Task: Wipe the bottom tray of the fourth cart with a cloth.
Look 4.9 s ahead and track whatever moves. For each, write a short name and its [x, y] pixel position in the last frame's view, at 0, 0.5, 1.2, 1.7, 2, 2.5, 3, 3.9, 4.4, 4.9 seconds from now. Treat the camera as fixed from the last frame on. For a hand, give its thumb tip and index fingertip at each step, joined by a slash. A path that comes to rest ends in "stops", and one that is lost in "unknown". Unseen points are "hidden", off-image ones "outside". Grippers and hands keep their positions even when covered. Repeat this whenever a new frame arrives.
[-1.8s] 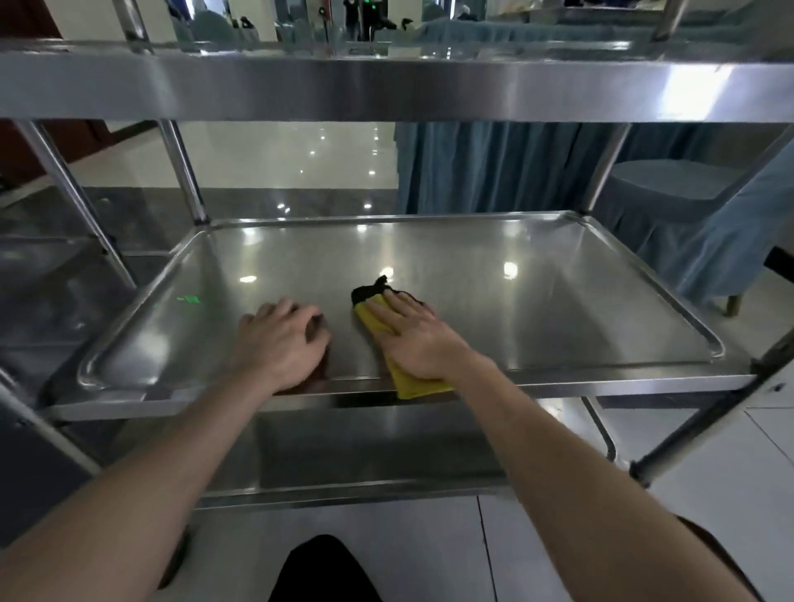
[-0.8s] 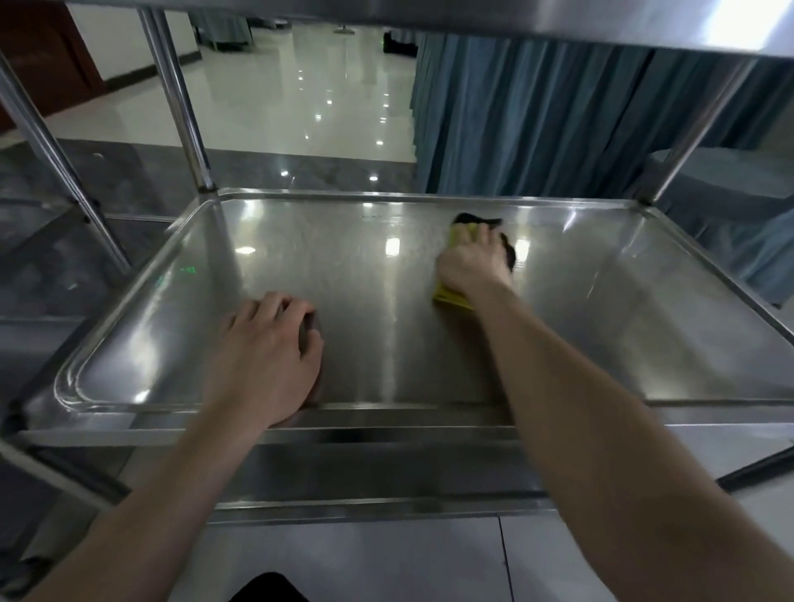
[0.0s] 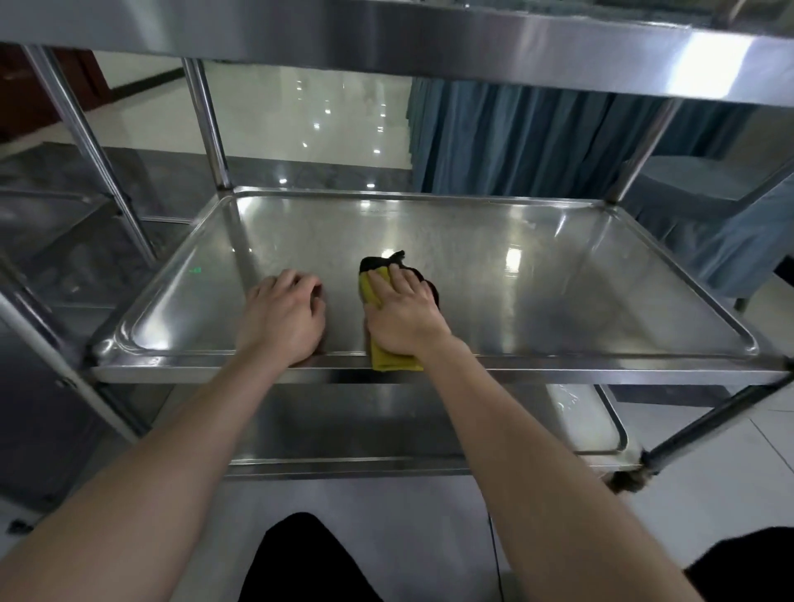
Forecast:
yellow cloth with black trim: [396, 313] [464, 317] [378, 301] [380, 320] [283, 317] [327, 313] [320, 301] [276, 249] [371, 260] [188, 297]
left hand: [316, 300]/[312, 295] [319, 302]/[312, 295] [252, 312]/[249, 292] [225, 309]/[236, 294] [219, 312]/[221, 298] [201, 322]/[207, 295] [50, 235]/[54, 294] [41, 240]/[50, 304] [42, 241]/[61, 299] [39, 241]/[45, 290]
right hand: [370, 302]/[376, 268] [434, 306]/[450, 271] [349, 292]/[363, 257] [351, 306]/[368, 272] [249, 309]/[263, 267] [289, 303]/[309, 263] [292, 291]/[302, 255] [249, 243]/[274, 219] [349, 248]/[369, 225] [145, 291]/[175, 257]

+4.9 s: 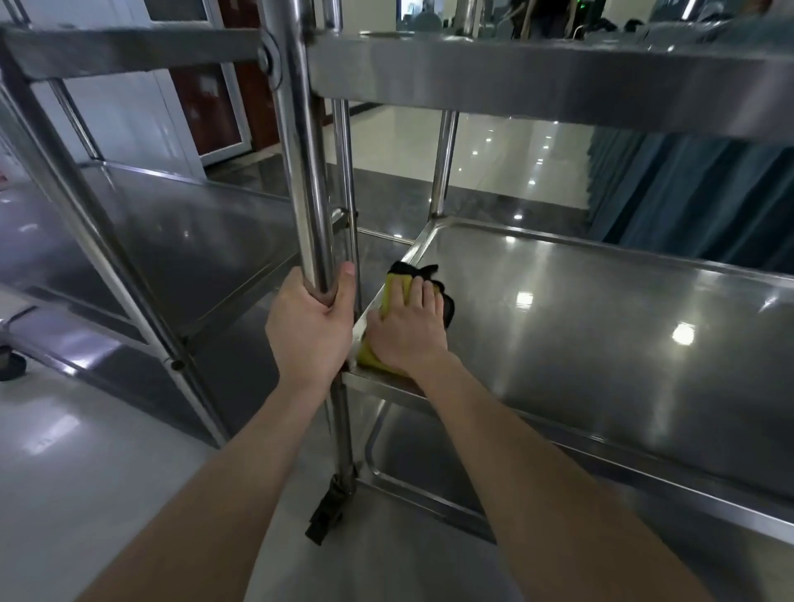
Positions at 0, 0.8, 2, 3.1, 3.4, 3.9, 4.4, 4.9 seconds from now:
yellow cloth with black trim: [404, 318] [425, 383] [396, 379] [691, 474] outside outside outside outside
left hand: [346, 259]/[329, 297] [348, 297]/[333, 299] [346, 301]/[326, 316] [613, 415]/[601, 390] outside outside outside outside
right hand: [377, 306]/[400, 278] [418, 436]/[425, 367] [403, 433]/[392, 361] [697, 547]/[680, 443] outside outside outside outside

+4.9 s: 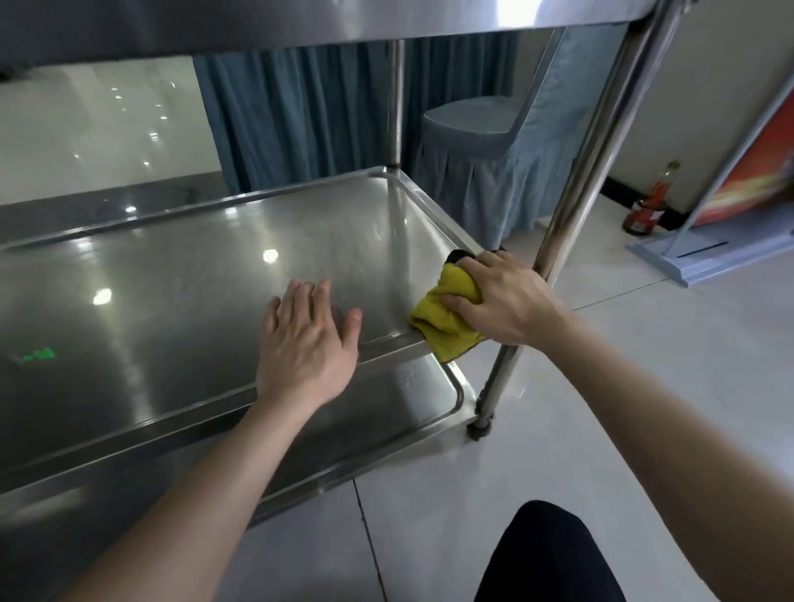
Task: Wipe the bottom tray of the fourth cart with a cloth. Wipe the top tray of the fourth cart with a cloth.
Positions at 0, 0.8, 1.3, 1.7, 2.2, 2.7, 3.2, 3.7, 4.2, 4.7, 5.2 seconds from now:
yellow cloth with black trim: [452, 307] outside outside outside outside hidden hidden hidden outside outside outside
left hand: [353, 308]/[319, 285] outside outside outside outside unknown
right hand: [444, 293]/[457, 278] outside outside outside outside unknown

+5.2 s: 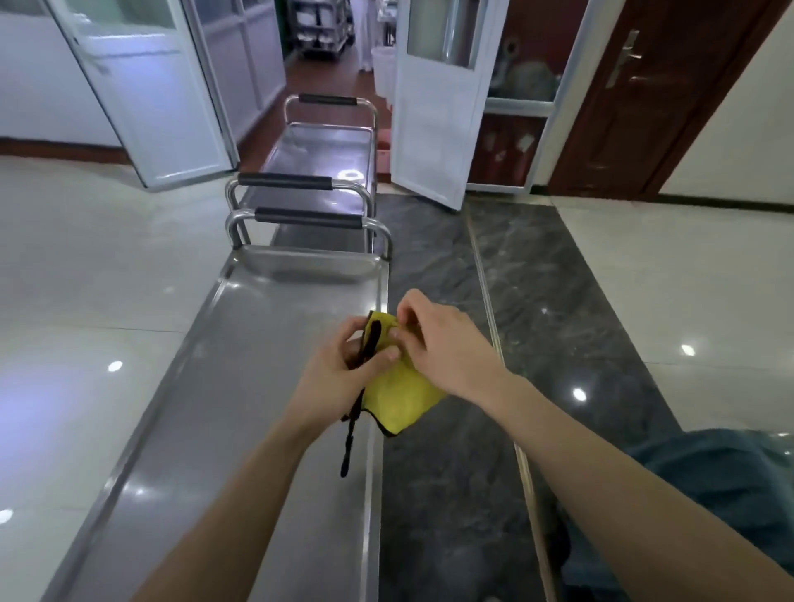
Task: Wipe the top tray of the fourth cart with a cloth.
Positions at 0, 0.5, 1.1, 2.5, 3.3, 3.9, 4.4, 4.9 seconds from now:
yellow cloth with black trim: [393, 377] [426, 335] [410, 326] [365, 579] outside [258, 588] [259, 562] [317, 508]
left hand: [389, 344]/[388, 331] [392, 300]/[381, 295] [399, 355]/[385, 326] outside outside outside outside [341, 551]/[323, 574]
right hand: [392, 332]/[405, 322] [440, 334]/[435, 320] [430, 329]/[409, 308] [377, 581]/[346, 601] outside outside [268, 576]/[235, 581] [325, 513]/[301, 527]

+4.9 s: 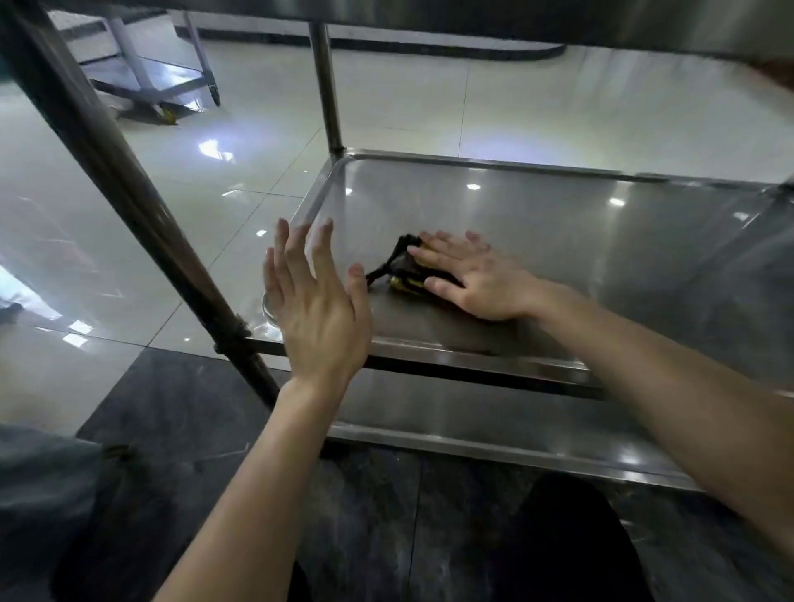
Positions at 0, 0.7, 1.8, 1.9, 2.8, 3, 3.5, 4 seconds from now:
yellow cloth with black trim: [433, 269] [451, 211] [519, 261] [550, 335] [650, 362] [619, 251] [728, 382] [670, 271]
left hand: [354, 272]/[324, 233] [361, 277]/[335, 250] [456, 278]/[436, 259] [454, 281]/[438, 262] [542, 293]/[518, 274] [549, 307]/[534, 296] [564, 289]/[534, 275] [597, 310]/[584, 292]
right hand: [425, 281]/[407, 246] [442, 219]/[436, 195] [503, 255]/[500, 227] [525, 335]/[511, 293] [642, 354]/[628, 307] [605, 236]/[610, 217] [719, 379]/[690, 332] [652, 253]/[652, 236]

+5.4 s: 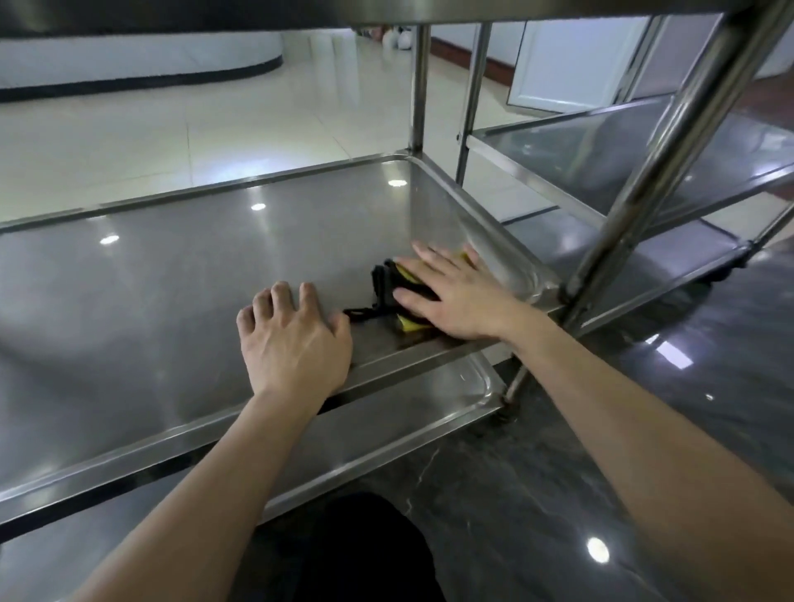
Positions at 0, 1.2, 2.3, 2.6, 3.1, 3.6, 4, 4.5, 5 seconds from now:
yellow cloth with black trim: [423, 292] [490, 284] [487, 228] [415, 258] [467, 256] [499, 263] [454, 298] [528, 293] [501, 273]
left hand: [331, 311]/[307, 305] [394, 300]/[377, 297] [364, 308]/[349, 303] [363, 309]/[348, 300] [359, 304]/[347, 300] [356, 311]/[348, 300] [353, 307]/[348, 296] [353, 309]/[349, 299] [282, 315]/[280, 292]
right hand: [396, 286]/[397, 252] [465, 270]/[472, 241] [473, 216]/[488, 188] [395, 258]/[391, 223] [445, 258]/[438, 224] [476, 261]/[476, 225] [440, 294]/[430, 262] [498, 285]/[510, 258] [471, 270]/[490, 239]

